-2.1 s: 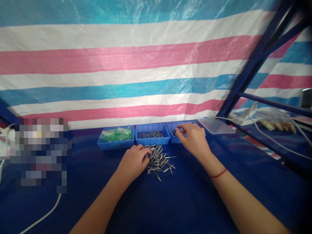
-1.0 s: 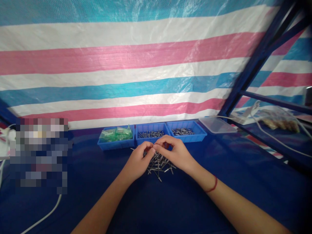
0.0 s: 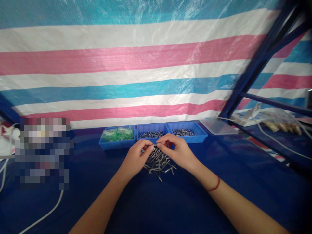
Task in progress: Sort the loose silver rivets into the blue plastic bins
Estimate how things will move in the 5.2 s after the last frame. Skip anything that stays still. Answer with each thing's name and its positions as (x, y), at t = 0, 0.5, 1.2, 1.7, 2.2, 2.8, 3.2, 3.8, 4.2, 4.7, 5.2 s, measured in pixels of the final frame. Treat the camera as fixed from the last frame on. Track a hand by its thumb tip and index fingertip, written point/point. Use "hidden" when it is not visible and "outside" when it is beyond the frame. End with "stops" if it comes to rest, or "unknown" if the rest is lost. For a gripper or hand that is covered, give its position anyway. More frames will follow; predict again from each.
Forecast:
silver rivet: (156, 146) (158, 137) hidden hidden hidden hidden hidden hidden hidden hidden hidden
silver rivet: hidden hidden hidden hidden (149, 149) (151, 150) (151, 149) (149, 150) (184, 125) hidden hidden
left hand: (152, 148)/(154, 148) (153, 146)/(152, 143) (144, 150)/(148, 152) (144, 159)/(143, 160) (148, 152)/(148, 154) (150, 155)/(153, 156) (150, 155)/(150, 156) (146, 153)/(147, 152) (143, 156)/(147, 155) (141, 157)/(142, 157) (144, 158)/(143, 159)
right hand: (159, 145)/(157, 144) (164, 139)/(161, 141) (184, 127)/(182, 129) (155, 153)/(156, 157) (152, 150)/(153, 152) (153, 150)/(153, 153) (154, 150)/(152, 152) (153, 152)/(153, 156) (186, 126)/(187, 129) (170, 136)/(169, 137) (160, 146)/(158, 147)

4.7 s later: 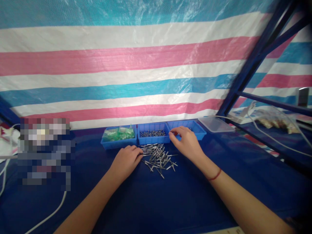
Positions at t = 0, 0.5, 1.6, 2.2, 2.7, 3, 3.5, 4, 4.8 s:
silver rivet: hidden hidden (152, 147) (150, 147) (183, 124) hidden hidden hidden hidden
left hand: (143, 155)/(144, 155) (146, 156)/(145, 157) (151, 151)/(154, 153) (148, 149)/(149, 150) (142, 153)/(142, 146) (137, 156)/(137, 150) (141, 155)/(143, 156) (141, 155)/(142, 159) (146, 149)/(147, 147)
right hand: (171, 133)/(170, 135) (162, 143)/(159, 145) (155, 148)/(155, 150) (155, 149)/(154, 150) (188, 125)/(187, 126) (178, 129)/(178, 130) (161, 144)/(159, 145) (159, 147)/(158, 149) (153, 153)/(151, 155)

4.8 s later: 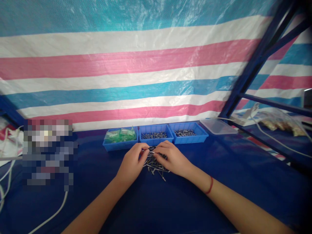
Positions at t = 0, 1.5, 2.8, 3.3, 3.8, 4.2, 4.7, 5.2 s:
silver rivet: hidden hidden hidden (151, 149) (153, 151) (153, 150) (150, 149) (182, 128)
left hand: (148, 151)/(149, 150) (150, 152)/(151, 153) (147, 157)/(149, 158) (151, 152)/(151, 149) (154, 155)/(153, 153) (154, 155)/(155, 155) (151, 152)/(150, 150) (152, 163)/(150, 153)
right hand: (154, 155)/(153, 157) (156, 151)/(155, 153) (159, 151)/(157, 154) (153, 153)/(152, 154) (155, 150)/(156, 153) (156, 150)/(156, 152) (155, 150)/(156, 151) (185, 129)/(183, 130)

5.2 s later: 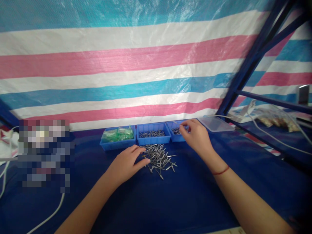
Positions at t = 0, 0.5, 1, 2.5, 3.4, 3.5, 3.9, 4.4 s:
silver rivet: hidden hidden hidden (151, 150) (155, 138) (166, 129) hidden hidden
left hand: (149, 161)/(148, 152) (146, 160)/(148, 157) (150, 161)/(148, 158) (152, 154)/(153, 154) (148, 153)/(147, 148) (148, 158)/(147, 152) (144, 157)/(146, 158) (144, 158)/(144, 161)
right hand: (182, 127)/(181, 128) (165, 138)/(165, 137) (155, 151)/(156, 153) (152, 149)/(153, 151) (161, 141)/(159, 143) (170, 131)/(169, 135) (178, 127)/(178, 127) (158, 146)/(157, 150)

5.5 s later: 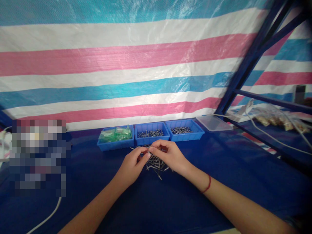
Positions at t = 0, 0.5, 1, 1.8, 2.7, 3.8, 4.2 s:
silver rivet: (148, 151) (148, 148) (160, 131) hidden hidden hidden hidden
left hand: (149, 155)/(151, 153) (147, 152)/(147, 151) (146, 154)/(147, 151) (144, 153)/(146, 152) (149, 154)/(150, 153) (158, 177)/(157, 157) (150, 160)/(153, 161)
right hand: (150, 149)/(151, 152) (151, 149)/(152, 151) (165, 134)/(164, 137) (156, 147)/(154, 149) (152, 149)/(151, 150) (182, 125)/(182, 126) (161, 140)/(160, 144)

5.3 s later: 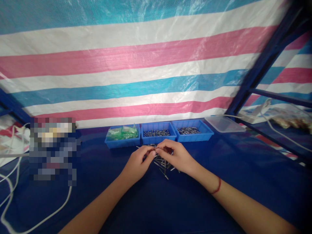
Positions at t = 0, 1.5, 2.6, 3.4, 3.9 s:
left hand: (155, 153)/(158, 151) (160, 168)/(160, 154) (152, 152)/(156, 151) (151, 149)/(152, 149) (153, 151)/(155, 151)
right hand: (157, 150)/(156, 152) (188, 125)/(191, 122) (158, 156)/(155, 155) (155, 151)/(153, 154) (154, 154)/(153, 159)

